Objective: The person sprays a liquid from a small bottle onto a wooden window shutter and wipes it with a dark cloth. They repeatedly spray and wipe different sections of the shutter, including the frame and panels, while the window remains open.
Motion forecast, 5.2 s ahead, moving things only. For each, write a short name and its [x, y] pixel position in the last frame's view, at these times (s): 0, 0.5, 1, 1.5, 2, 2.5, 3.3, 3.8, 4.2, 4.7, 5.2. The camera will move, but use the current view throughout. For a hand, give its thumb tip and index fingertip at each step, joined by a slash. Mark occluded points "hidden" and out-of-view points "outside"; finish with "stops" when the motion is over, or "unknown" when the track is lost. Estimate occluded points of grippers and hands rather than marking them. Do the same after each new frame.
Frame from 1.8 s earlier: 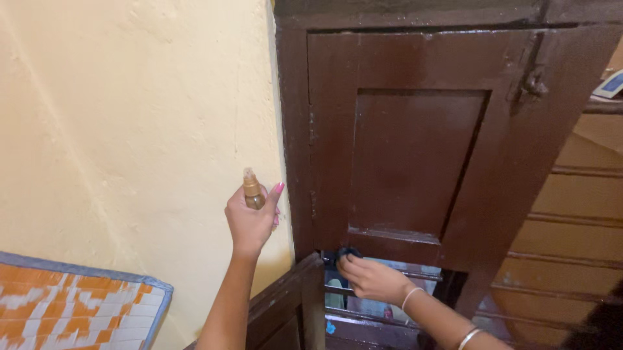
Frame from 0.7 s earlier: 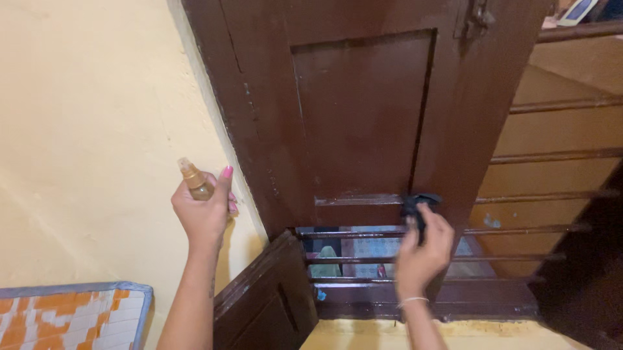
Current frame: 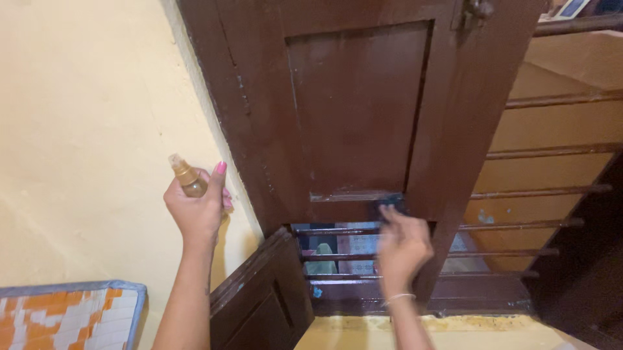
small gold spray bottle: [189, 179] [189, 178] [192, 174] [191, 178] [192, 180] [268, 167] outside outside outside outside [383, 1]
dark cloth: [389, 207] [326, 195] [388, 188] [325, 194] [418, 176] [423, 212] [424, 149] [477, 42] outside [435, 85] [460, 14]
left hand: [224, 165]/[213, 181] [223, 165]/[212, 181] [225, 161]/[216, 178] [224, 164]/[213, 177] [221, 163]/[213, 178] [281, 160]/[263, 146] outside outside outside [440, 1]/outside [406, 4]/outside
right hand: [385, 222]/[382, 211] [335, 216]/[327, 193] [390, 209]/[389, 190] [325, 221]/[318, 197] [434, 187]/[423, 172] [446, 233]/[436, 220] [453, 171]/[439, 154] [509, 75]/[487, 43] [527, 23]/outside [446, 106]/[442, 73] [468, 35]/outside

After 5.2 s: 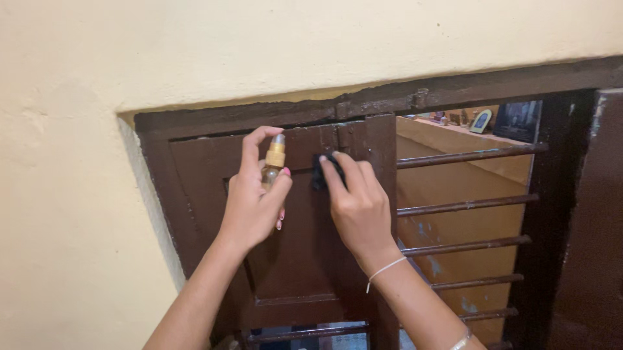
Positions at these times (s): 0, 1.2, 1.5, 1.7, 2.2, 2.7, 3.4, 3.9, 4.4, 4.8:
small gold spray bottle: [273, 169] [245, 206] [235, 210] [238, 213] [258, 210] [255, 208] [214, 228] [151, 262] [122, 282] [112, 279]
dark cloth: [327, 172] [332, 163] [345, 149] [357, 155] [351, 148] [354, 142] [304, 252] [243, 140] [265, 283] [248, 184]
left hand: [287, 171]/[272, 129] [259, 207]/[244, 164] [248, 214]/[236, 171] [252, 216]/[239, 172] [271, 214]/[259, 175] [268, 210]/[257, 169] [230, 229]/[216, 187] [165, 261]/[153, 210] [138, 278]/[123, 235] [129, 276]/[111, 234]
right hand: [336, 182]/[328, 154] [317, 180]/[326, 162] [335, 165]/[338, 149] [343, 168]/[356, 147] [338, 147]/[346, 148] [364, 113]/[368, 122] [325, 264]/[309, 245] [250, 177]/[237, 149] [276, 296]/[260, 281] [252, 213]/[244, 198]

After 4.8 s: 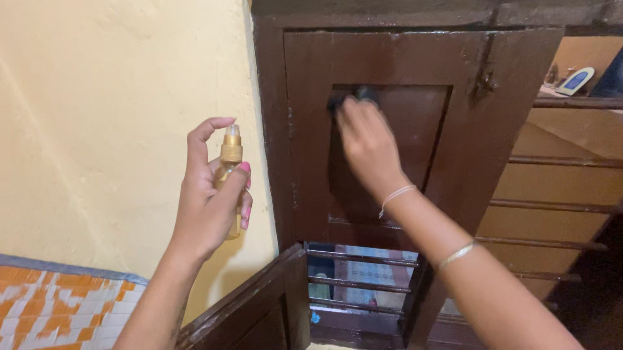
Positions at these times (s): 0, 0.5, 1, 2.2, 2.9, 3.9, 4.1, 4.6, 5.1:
small gold spray bottle: [230, 170] [255, 175] [298, 186] [328, 137] [291, 130] [253, 166] [254, 162] [256, 164] [265, 164]
dark cloth: [351, 99] [336, 147] [351, 209] [375, 113] [337, 108] [378, 108] [441, 102] [359, 103] [388, 98]
left hand: [246, 170]/[228, 124] [270, 173]/[256, 124] [311, 186]/[301, 144] [337, 139]/[325, 103] [301, 132]/[285, 91] [265, 165]/[259, 150] [267, 164]/[261, 152] [267, 163]/[260, 153] [274, 164]/[270, 151]
right hand: [349, 133]/[344, 115] [354, 168]/[340, 159] [372, 214]/[354, 203] [385, 151]/[378, 132] [342, 150]/[337, 111] [385, 132]/[380, 110] [429, 130]/[433, 104] [361, 130]/[362, 104] [375, 128]/[376, 106]

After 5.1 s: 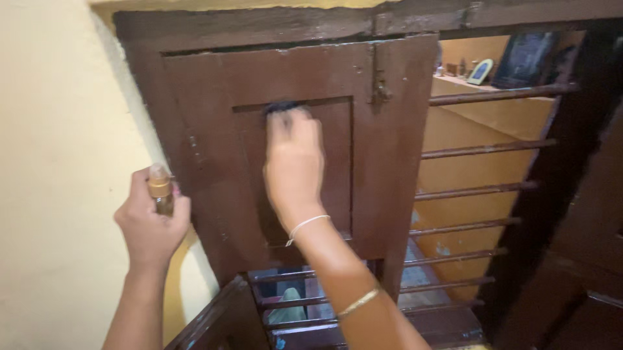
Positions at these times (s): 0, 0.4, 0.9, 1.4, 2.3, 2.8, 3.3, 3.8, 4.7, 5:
dark cloth: [283, 110] [302, 109] [308, 221] [320, 132] [340, 208] [343, 136] [334, 233] [325, 237] [344, 230] [352, 231]
left hand: [174, 192]/[166, 178] [171, 189]/[159, 172] [171, 184]/[155, 164] [168, 186]/[154, 165] [168, 187]/[155, 166] [171, 191]/[158, 170] [172, 192]/[158, 170] [171, 192]/[156, 171] [172, 187]/[163, 173] [178, 188]/[169, 171]
right hand: [275, 141]/[273, 119] [304, 136]/[299, 118] [322, 231]/[313, 218] [333, 165]/[323, 153] [343, 232]/[343, 229] [341, 171]/[340, 171] [342, 255]/[329, 230] [333, 254]/[328, 236] [352, 249]/[348, 234] [355, 252]/[356, 230]

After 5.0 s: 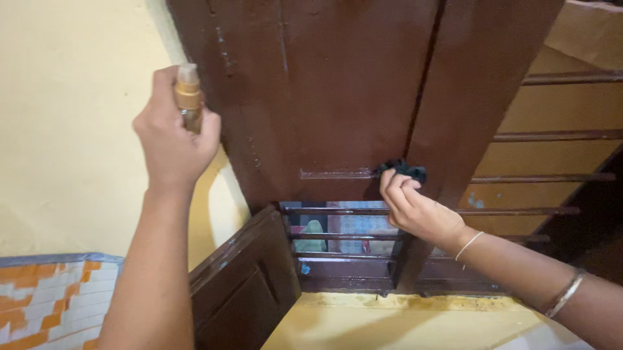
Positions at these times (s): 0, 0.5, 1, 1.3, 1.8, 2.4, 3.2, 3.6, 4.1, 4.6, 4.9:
small gold spray bottle: [190, 100] [190, 105] [176, 108] [176, 109] [170, 103] [171, 111] [172, 113] [172, 113] [178, 112] [180, 107] [184, 107]
dark cloth: [401, 172] [385, 180] [299, 174] [292, 181] outside [281, 151] outside [360, 5] [292, 127] [383, 52] [369, 170]
left hand: [202, 106]/[190, 82] [201, 112]/[188, 82] [189, 114]/[175, 85] [191, 113]/[172, 83] [185, 110]/[166, 77] [184, 114]/[166, 82] [184, 113]/[166, 81] [184, 114]/[166, 82] [191, 114]/[175, 85] [194, 111]/[180, 85] [195, 112]/[179, 82]
right hand: [402, 195]/[406, 171] [382, 200]/[385, 184] [300, 194]/[302, 179] [292, 171]/[292, 167] [258, 20]/[257, 2] [293, 159]/[286, 144] [357, 13]/[359, 2] [358, 13]/[357, 7] [313, 147]/[300, 128] [404, 72]/[396, 49] [384, 186]/[374, 173]

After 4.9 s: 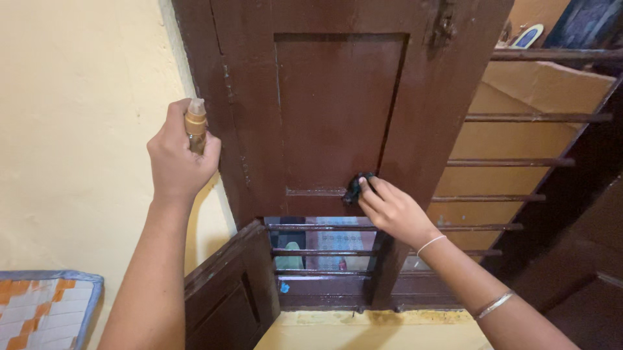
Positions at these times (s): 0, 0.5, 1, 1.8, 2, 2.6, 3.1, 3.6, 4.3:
small gold spray bottle: [197, 127] [197, 130] [198, 133] [197, 125] [192, 123] [251, 240] [200, 273] [195, 289] [202, 274]
dark cloth: [358, 188] [364, 175] [302, 195] [378, 207] [427, 201] [400, 223] [313, 221] [307, 215] [359, 216]
left hand: [206, 132]/[195, 106] [206, 132]/[197, 108] [209, 136]/[202, 116] [208, 128]/[202, 114] [205, 128]/[199, 112] [266, 239]/[262, 233] [222, 271]/[215, 264] [217, 288]/[210, 280] [226, 274]/[219, 266]
right hand: [371, 203]/[362, 190] [378, 188]/[368, 172] [293, 213]/[290, 192] [367, 222]/[368, 210] [400, 211]/[408, 200] [394, 226]/[403, 219] [312, 226]/[321, 217] [314, 217]/[319, 213] [365, 217]/[363, 207]

